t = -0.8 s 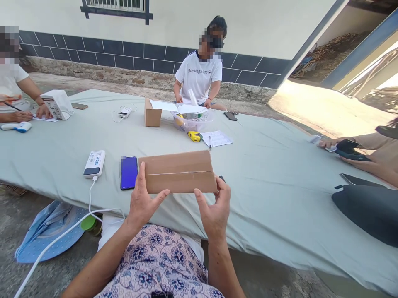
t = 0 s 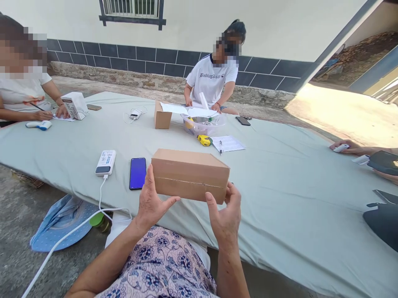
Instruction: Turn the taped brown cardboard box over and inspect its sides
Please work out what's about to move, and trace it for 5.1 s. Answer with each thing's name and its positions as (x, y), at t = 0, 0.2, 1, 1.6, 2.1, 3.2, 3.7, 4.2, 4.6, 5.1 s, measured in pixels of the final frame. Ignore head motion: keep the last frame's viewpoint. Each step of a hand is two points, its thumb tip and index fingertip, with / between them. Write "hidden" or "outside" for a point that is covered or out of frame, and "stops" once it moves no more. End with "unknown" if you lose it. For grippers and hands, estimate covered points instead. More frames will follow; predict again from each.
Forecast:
taped brown cardboard box: (190, 175) (188, 176) (186, 177) (184, 173) (183, 173) (182, 171) (183, 167) (172, 171) (166, 175) (180, 189)
left hand: (176, 195)/(147, 163) (175, 196)/(144, 163) (164, 187)/(148, 173) (171, 188)/(152, 168) (176, 191)/(150, 168) (179, 192)/(155, 169) (159, 179)/(149, 164) (145, 171)/(137, 165) (135, 171)/(131, 161) (147, 173)/(147, 167)
right hand: (207, 192)/(223, 181) (204, 192)/(219, 181) (222, 193)/(216, 192) (196, 194)/(214, 182) (188, 194)/(211, 182) (185, 192)/(207, 184) (208, 192)/(210, 180) (189, 208)/(198, 192) (187, 215)/(198, 194) (197, 216)/(220, 181)

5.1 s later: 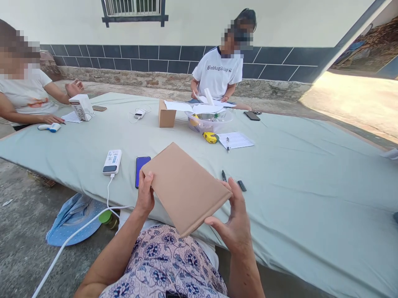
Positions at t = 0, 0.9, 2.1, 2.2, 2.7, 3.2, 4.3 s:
taped brown cardboard box: (185, 187) (198, 185) (201, 179) (200, 179) (200, 183) (190, 183) (189, 180)
right hand: (203, 214)/(226, 179) (228, 199)/(226, 179) (199, 189)/(244, 168) (192, 191)/(243, 167) (227, 183)/(231, 172) (228, 188)/(220, 182) (208, 199)/(229, 175)

